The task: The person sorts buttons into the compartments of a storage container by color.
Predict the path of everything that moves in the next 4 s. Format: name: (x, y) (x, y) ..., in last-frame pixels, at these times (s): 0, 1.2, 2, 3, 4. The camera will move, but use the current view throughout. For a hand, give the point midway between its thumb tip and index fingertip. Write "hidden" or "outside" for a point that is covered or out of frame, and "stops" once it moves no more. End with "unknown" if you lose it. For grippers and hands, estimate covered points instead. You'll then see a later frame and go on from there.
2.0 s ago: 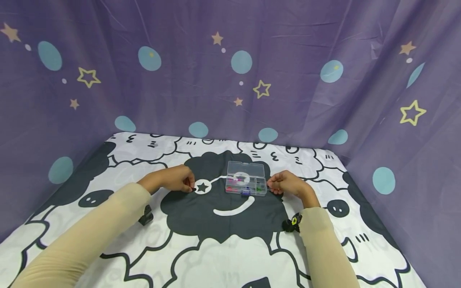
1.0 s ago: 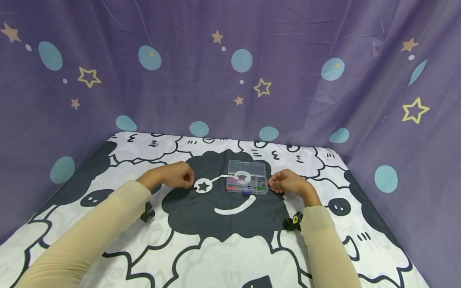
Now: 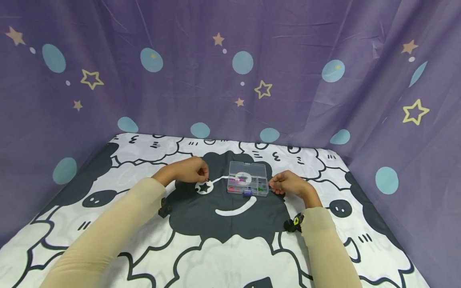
small black button: (208, 179) (235, 174) (250, 176) (260, 179) hidden
left hand: (200, 181) (228, 174) (243, 177) (255, 179) (245, 177)

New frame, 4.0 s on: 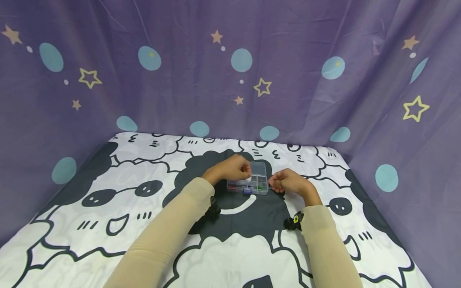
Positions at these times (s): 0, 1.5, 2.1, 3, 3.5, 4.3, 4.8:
small black button: hidden hidden (197, 189) (194, 186) (203, 180) (218, 176) (233, 175)
left hand: (244, 176) (194, 182) (191, 189) (187, 186) (195, 181) (211, 176) (225, 174)

